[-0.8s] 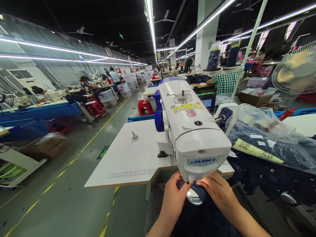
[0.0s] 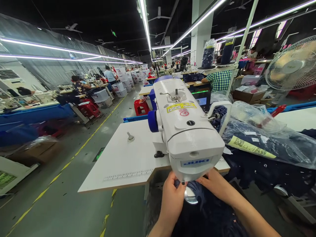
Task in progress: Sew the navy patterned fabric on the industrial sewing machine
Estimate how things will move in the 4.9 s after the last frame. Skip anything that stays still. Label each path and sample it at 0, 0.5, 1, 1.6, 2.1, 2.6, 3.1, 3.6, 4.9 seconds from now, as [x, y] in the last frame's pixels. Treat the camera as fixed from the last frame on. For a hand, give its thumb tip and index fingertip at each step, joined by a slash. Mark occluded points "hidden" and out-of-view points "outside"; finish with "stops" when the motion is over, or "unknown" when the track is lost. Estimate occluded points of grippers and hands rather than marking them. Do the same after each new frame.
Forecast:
navy patterned fabric bundle: [202, 209] [202, 212] [201, 212] [201, 213] [202, 212] [201, 210] [199, 212] [197, 216] [211, 219]
left hand: [186, 178]/[186, 175] [182, 176]/[180, 173] [182, 176]/[181, 175] [182, 176]/[181, 174] [182, 177]/[180, 177] [181, 177]/[179, 177] [173, 178]/[174, 182] [167, 183]/[167, 185] outside/[229, 207]
right hand: [194, 175]/[191, 171] [200, 173]/[200, 173] [200, 173]/[197, 172] [200, 174]/[198, 175] [198, 174]/[193, 169] [199, 174]/[193, 168] [197, 175]/[192, 164] [198, 175]/[197, 175] [220, 208]/[218, 206]

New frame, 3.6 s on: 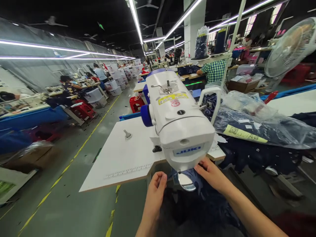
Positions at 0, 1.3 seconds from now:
navy patterned fabric bundle: [195, 201] [209, 202]
left hand: [165, 175]/[166, 177] outside/[225, 190]
right hand: [194, 164]/[194, 165] [217, 192]/[216, 190]

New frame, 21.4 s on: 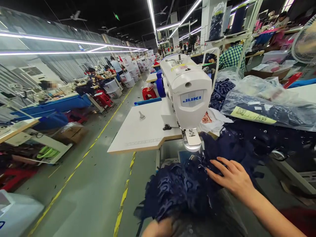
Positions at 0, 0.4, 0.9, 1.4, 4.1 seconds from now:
navy patterned fabric bundle: [190, 184] [202, 181] [216, 177] [218, 174] [192, 176]
left hand: [177, 221]/[181, 218] [202, 184]/[207, 177] [195, 184]/[197, 175] [199, 183]/[195, 188] unknown
right hand: [219, 169]/[207, 170] [217, 175]/[207, 176] [235, 167]/[219, 164] [244, 167]/[228, 162] [211, 183]/[208, 181]

